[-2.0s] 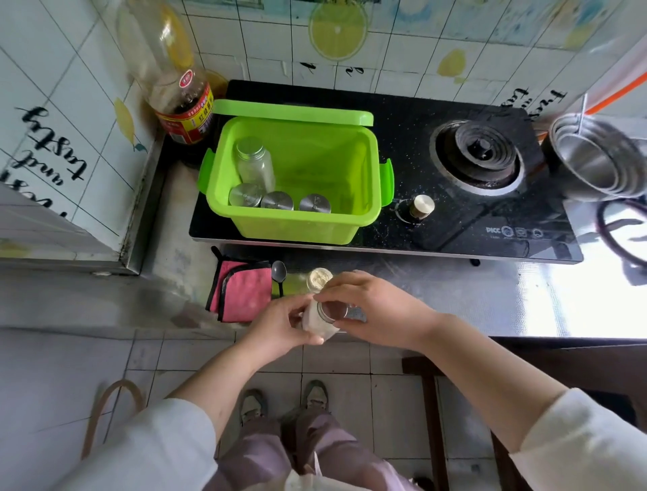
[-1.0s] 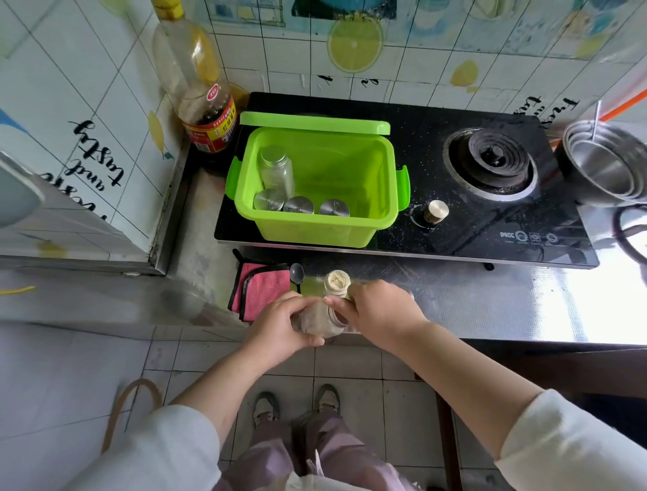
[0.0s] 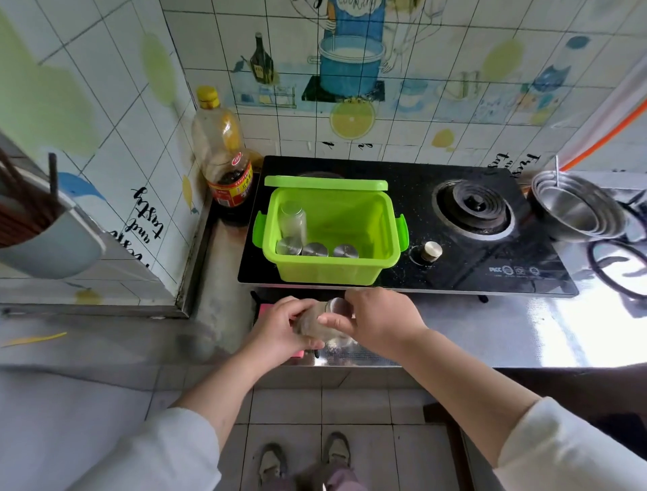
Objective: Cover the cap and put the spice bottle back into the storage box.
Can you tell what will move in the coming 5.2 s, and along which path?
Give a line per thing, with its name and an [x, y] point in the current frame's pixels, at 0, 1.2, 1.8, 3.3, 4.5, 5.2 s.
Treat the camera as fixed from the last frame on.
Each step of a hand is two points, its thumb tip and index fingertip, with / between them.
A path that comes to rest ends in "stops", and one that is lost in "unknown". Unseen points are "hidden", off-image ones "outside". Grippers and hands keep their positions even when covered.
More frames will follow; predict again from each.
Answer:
glass spice bottle with white powder: [315, 319] [322, 321] [319, 318] [320, 224] [325, 235] hidden
metal spice bottle cap: [340, 309] [349, 314] [341, 305] [325, 220] [325, 222] hidden
green storage box lid: [326, 183] [326, 183] [326, 183] [326, 183] [327, 180] [331, 200]
left hand: [325, 347]/[322, 307] [334, 343]/[325, 304] [327, 343]/[320, 303] [322, 233]/[314, 222] [269, 165]/[274, 175] [271, 193]/[269, 189]
right hand: [321, 321]/[349, 307] [325, 326]/[351, 305] [331, 318]/[332, 293] [321, 224]/[325, 210] [383, 163]/[382, 165] [394, 215]/[396, 201]

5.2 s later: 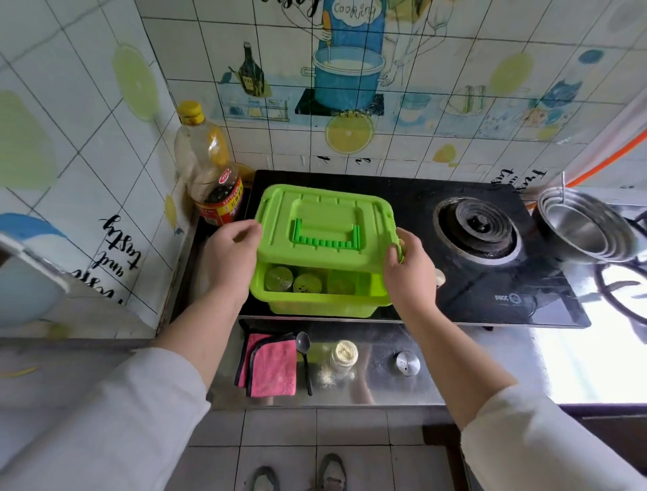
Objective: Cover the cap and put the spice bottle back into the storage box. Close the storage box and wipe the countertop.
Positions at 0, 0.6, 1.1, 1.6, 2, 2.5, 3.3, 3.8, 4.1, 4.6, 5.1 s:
glass spice bottle with yellowish powder: [344, 355] [344, 355] [344, 355] [344, 355] [344, 355] [344, 355] [345, 357] [337, 362] [337, 368] [339, 363] [345, 364]
metal spice bottle cap: [406, 362] [406, 362] [406, 362] [406, 362] [406, 362] [403, 364] [381, 351] [352, 357] [353, 359] [355, 359] [361, 355]
green storage box lid: [326, 229] [327, 255] stops
left hand: [258, 222]/[257, 217] [258, 260]/[253, 249] [253, 258]/[237, 248] [263, 262]/[254, 252] [255, 257]/[250, 246] [299, 366]/[309, 347] [355, 377]/[347, 344] [356, 378]/[355, 355] [359, 383]/[361, 364] [357, 377]/[354, 353] [363, 378]/[362, 343]
right hand: [394, 247]/[396, 230] [394, 275]/[397, 256] [405, 267]/[417, 248] [393, 261]/[402, 255] [394, 258]/[400, 253] [412, 357]/[410, 339] [371, 360]/[378, 332] [359, 370]/[336, 340] [339, 372]/[363, 348] [360, 376]/[339, 341] [355, 377]/[353, 340]

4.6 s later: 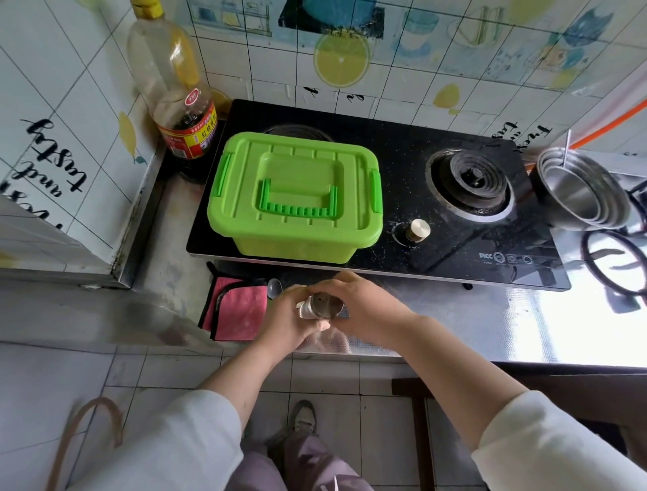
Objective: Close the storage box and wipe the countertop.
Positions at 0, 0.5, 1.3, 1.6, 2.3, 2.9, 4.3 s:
glass spice bottle with yellowish powder: [308, 308] [315, 308] [316, 292] [303, 294] [296, 295] [293, 297] [299, 297]
metal spice bottle cap: [326, 305] [332, 300] [338, 286] [320, 286] [315, 284] [308, 285] [317, 287]
left hand: [326, 323]/[326, 299] [332, 324]/[334, 288] [339, 314]/[337, 275] [326, 316]/[321, 271] [318, 309]/[318, 274] [317, 314]/[311, 272] [324, 315]/[321, 272]
right hand: [329, 322]/[310, 285] [323, 321]/[324, 284] [316, 312]/[342, 256] [327, 306]/[322, 265] [296, 314]/[325, 253] [310, 306]/[310, 260] [314, 305]/[309, 266]

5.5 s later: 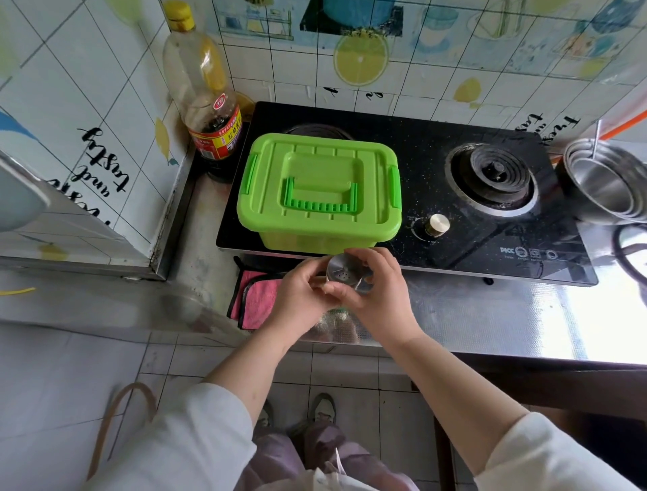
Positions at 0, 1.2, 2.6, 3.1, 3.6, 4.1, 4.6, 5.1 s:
glass spice bottle with yellowish powder: [330, 282] [335, 289] [381, 303] stops
metal spice bottle cap: [345, 271] [348, 279] [392, 292] stops
pink cloth with black trim: [256, 300] [256, 300] [263, 295] [258, 298] [253, 300] [250, 296] [300, 290] [327, 307]
small spoon with black handle: hidden hidden [298, 296] [298, 296] [296, 295] [334, 298] [361, 324] [370, 349]
left hand: [348, 295]/[346, 264] [359, 299]/[352, 271] [271, 303]/[275, 282] [264, 316]/[270, 294] [264, 314]/[267, 291] [277, 328]/[265, 295] [314, 306]/[318, 293] [338, 325]/[347, 312]
right hand: [321, 287]/[344, 249] [334, 289]/[347, 262] [377, 300]/[398, 282] [332, 312]/[337, 311] [293, 305]/[306, 310] [333, 308]/[335, 316] [359, 336]/[361, 345] [365, 361]/[369, 373]

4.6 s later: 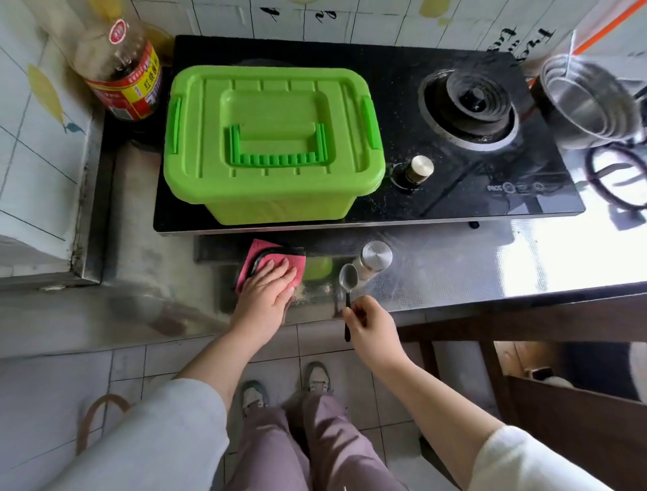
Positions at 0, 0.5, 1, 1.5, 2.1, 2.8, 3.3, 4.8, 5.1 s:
pink cloth with black trim: [271, 268] [306, 282] [314, 296] [320, 306] [322, 339] [267, 308] [285, 263] [245, 286] [199, 280]
small spoon with black handle: [348, 295] [362, 321] [373, 323] [384, 319] [367, 305] [372, 309] [391, 317] [354, 313] [340, 289]
left hand: [291, 284]/[293, 268] [322, 300]/[329, 284] [337, 334]/[341, 299] [320, 339]/[342, 311] [311, 320]/[312, 331] [250, 283]/[255, 288] [285, 265]/[289, 256] [224, 296]/[225, 271] [202, 306]/[207, 283]
right hand: [348, 308]/[351, 318] [358, 334]/[365, 347] [372, 336]/[383, 348] [385, 333]/[392, 342] [368, 320]/[373, 328] [371, 322]/[377, 332] [389, 331]/[400, 340] [357, 325]/[362, 333] [341, 303]/[346, 311]

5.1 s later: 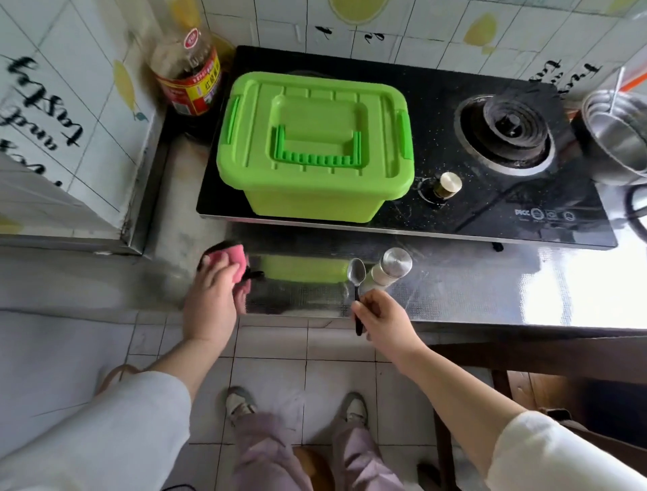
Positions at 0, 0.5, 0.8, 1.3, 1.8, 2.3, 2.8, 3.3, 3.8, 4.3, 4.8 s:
pink cloth with black trim: [227, 264] [319, 282] [332, 277] [287, 258] [276, 268] [348, 301] [370, 338] [313, 345] [257, 324] [260, 328] [289, 333]
small spoon with black handle: [357, 290] [374, 304] [384, 317] [359, 294] [368, 293] [391, 307] [405, 317] [363, 308] [325, 278] stops
left hand: [227, 288]/[235, 267] [333, 311]/[336, 292] [334, 306]/[346, 281] [290, 276]/[297, 246] [287, 282]/[289, 256] [344, 323]/[365, 307] [369, 359]/[390, 351] [293, 314]/[303, 323] [232, 287]/[247, 293] [263, 308]/[256, 298] [264, 362]/[294, 337]
right hand: [356, 303]/[360, 312] [374, 317]/[377, 326] [383, 331]/[389, 339] [359, 307]/[362, 311] [368, 303]/[369, 312] [389, 318]/[394, 327] [403, 327]/[409, 334] [362, 323]/[365, 323] [323, 290]/[328, 286] [324, 284]/[334, 287] [297, 319]/[297, 315]

